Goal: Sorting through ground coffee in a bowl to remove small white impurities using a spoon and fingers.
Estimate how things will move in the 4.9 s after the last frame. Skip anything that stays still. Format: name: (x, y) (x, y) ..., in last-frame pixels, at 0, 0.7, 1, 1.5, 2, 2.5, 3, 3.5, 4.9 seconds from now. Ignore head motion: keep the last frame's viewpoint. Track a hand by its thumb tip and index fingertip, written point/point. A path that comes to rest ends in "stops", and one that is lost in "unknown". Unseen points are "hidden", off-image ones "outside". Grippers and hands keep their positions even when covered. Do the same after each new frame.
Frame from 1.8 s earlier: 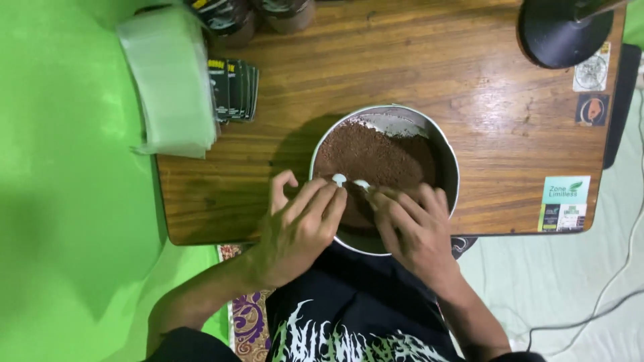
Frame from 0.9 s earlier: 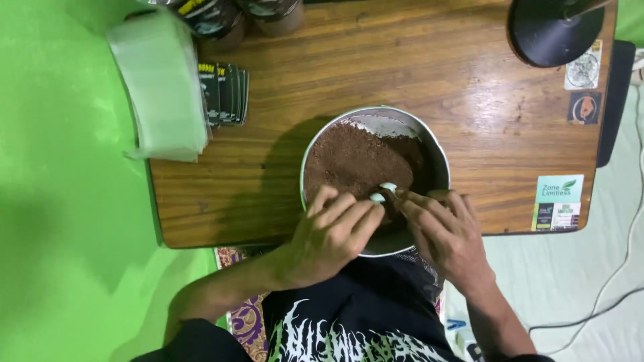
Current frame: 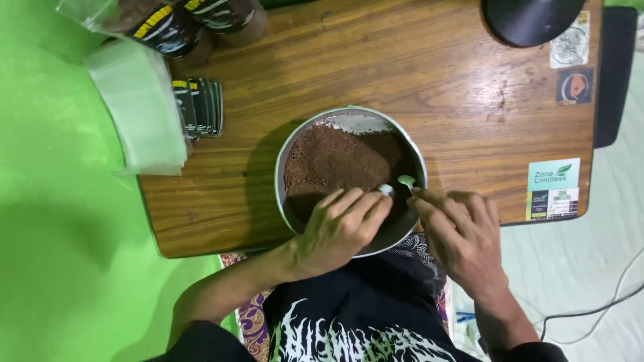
small white spoon: (385, 190) (367, 186) (364, 188) (347, 187) (332, 181) (322, 178) (314, 178) (317, 182) (337, 164)
small white spoon: (409, 184) (391, 194) (382, 188) (367, 184) (354, 190) (348, 187) (343, 182) (343, 187) (368, 181)
left hand: (383, 199)/(386, 200) (365, 187)/(366, 191) (362, 197)/(365, 198) (344, 198)/(347, 196) (329, 184)/(330, 185) (320, 182)/(321, 182) (310, 178)/(312, 178) (315, 185)/(313, 185) (333, 178)/(338, 176)
right hand: (422, 208)/(416, 202) (412, 218)/(402, 212) (400, 206)/(390, 202) (384, 196)/(377, 198) (375, 209)/(367, 209) (367, 207)/(360, 206) (363, 201)/(355, 198) (366, 203)/(358, 205) (388, 206)/(383, 209)

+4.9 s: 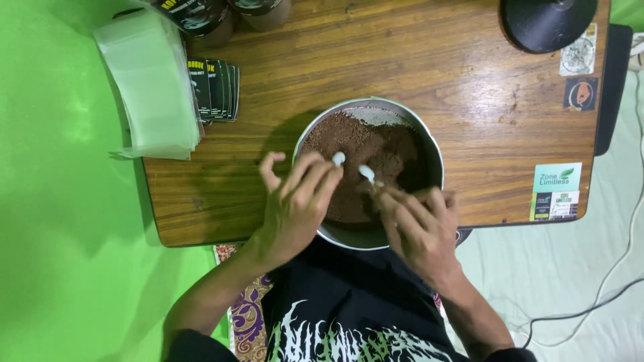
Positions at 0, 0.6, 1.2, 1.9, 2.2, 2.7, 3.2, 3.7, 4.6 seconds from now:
small white spoon: (338, 159) (355, 171) (338, 182) (338, 152) (333, 154) (325, 160) hidden hidden hidden
small white spoon: (369, 176) (392, 165) (366, 185) (419, 156) (391, 189) (391, 191) (383, 192) (391, 200) (377, 192)
left hand: (334, 173)/(339, 171) (343, 183)/(354, 181) (333, 190)/(338, 189) (331, 161)/(336, 158) (331, 166)/(334, 163) (314, 172)/(325, 171) (344, 208)/(348, 206) (342, 230)/(342, 231) (348, 198)/(350, 200)
right hand: (389, 201)/(384, 205) (413, 182)/(407, 177) (391, 203)/(382, 207) (446, 167)/(439, 160) (419, 203)/(414, 202) (421, 209)/(422, 215) (401, 202)/(395, 198) (421, 212)/(417, 218) (401, 184)/(397, 181)

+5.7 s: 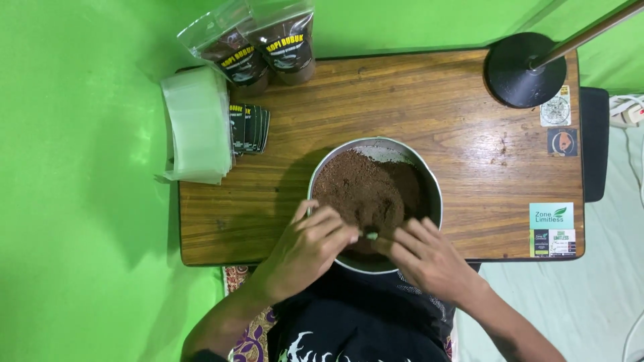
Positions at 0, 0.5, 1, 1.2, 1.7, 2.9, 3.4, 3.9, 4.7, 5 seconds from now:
small white spoon: hidden hidden (352, 218) (352, 206) hidden (358, 216) (355, 218) (389, 197) (404, 219) (394, 229)
small white spoon: (373, 236) (392, 214) (395, 226) (398, 208) (370, 217) (376, 225) (392, 204) (438, 199) (422, 230) (437, 252)
left hand: (350, 234)/(356, 231) (353, 232)/(355, 232) (351, 228)/(355, 226) (349, 214)/(354, 212) (354, 220)/(359, 215) (354, 221)/(355, 221) (346, 222)/(347, 219) (379, 204)/(381, 200) (390, 228)/(403, 224) (384, 233)/(395, 228)
right hand: (389, 249)/(388, 245) (413, 212)/(413, 211) (421, 240)/(426, 257) (416, 230)/(419, 239) (394, 231)/(398, 243) (399, 237)/(394, 240) (410, 211)/(405, 205) (457, 212)/(454, 202) (436, 246)/(437, 246) (452, 269)/(454, 259)

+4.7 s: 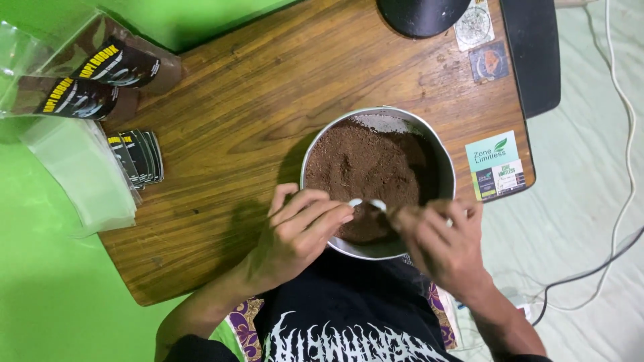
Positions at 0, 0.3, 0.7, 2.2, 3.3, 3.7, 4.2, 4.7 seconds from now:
small white spoon: (354, 203) (347, 215) (350, 172) (345, 190) (347, 225) (346, 178) (339, 170) (334, 204)
small white spoon: (380, 206) (403, 224) (422, 188) (408, 172) (392, 225) (399, 195) (394, 216) (430, 204)
left hand: (343, 216)/(352, 211) (339, 221)/(347, 215) (349, 178)/(351, 177) (339, 199)/(343, 195) (339, 234)/(340, 234) (348, 191)/(345, 193) (339, 177)/(340, 178) (329, 208)/(334, 208)
right hand: (397, 221)/(399, 220) (422, 239)/(420, 229) (446, 190)/(442, 185) (435, 177)/(430, 170) (421, 236)/(408, 238) (424, 207)/(420, 206) (425, 229)/(415, 231) (450, 217)/(445, 210)

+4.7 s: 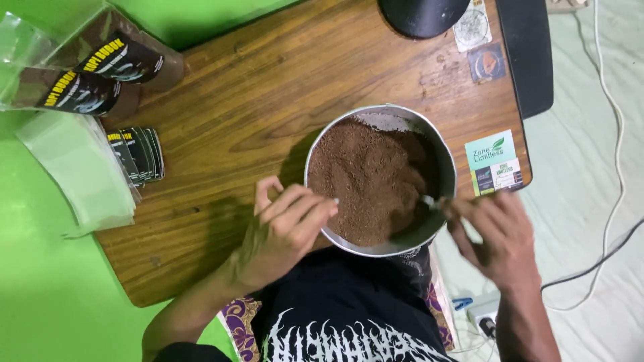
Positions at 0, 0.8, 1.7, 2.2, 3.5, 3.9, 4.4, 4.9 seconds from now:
small white spoon: (335, 201) (368, 222) (356, 221) hidden (347, 186) (362, 199) (357, 211) hidden
small white spoon: (431, 202) (401, 172) (400, 221) (394, 235) (403, 204) (390, 199) (379, 167) (384, 211)
left hand: (330, 206)/(335, 206) (367, 236)/(368, 233) (349, 228)/(354, 229) (349, 238)/(351, 241) (339, 199)/(349, 194) (355, 203)/(360, 199) (356, 222)/(360, 220) (346, 205)/(351, 204)
right hand: (450, 215)/(445, 208) (424, 175)/(419, 173) (426, 229)/(424, 232) (420, 247)/(406, 245) (433, 220)/(422, 221) (418, 207)/(411, 207) (400, 181)/(401, 192) (408, 215)/(402, 212)

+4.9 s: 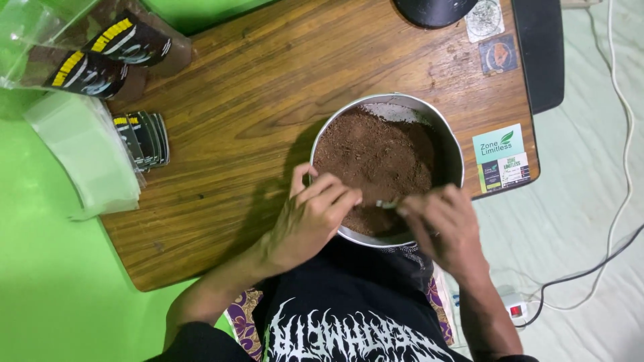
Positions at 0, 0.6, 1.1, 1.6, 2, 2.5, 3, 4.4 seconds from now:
small white spoon: hidden hidden (366, 200) (367, 206) (351, 142) (341, 156) (335, 190) hidden
small white spoon: (387, 204) (411, 158) (422, 163) (395, 192) (373, 198) (378, 199) (433, 177) (399, 199)
left hand: (349, 198)/(355, 197) (351, 187)/(356, 184) (359, 208)/(365, 208) (364, 213)/(370, 215) (349, 151)/(351, 148) (338, 166)/(344, 163) (328, 202)/(335, 194) (346, 208)/(350, 211)
right hand: (411, 209)/(406, 206) (442, 165)/(436, 166) (452, 174)/(445, 173) (419, 204)/(415, 212) (393, 208)/(389, 206) (409, 215)/(397, 214) (450, 187)/(453, 184) (437, 207)/(429, 208)

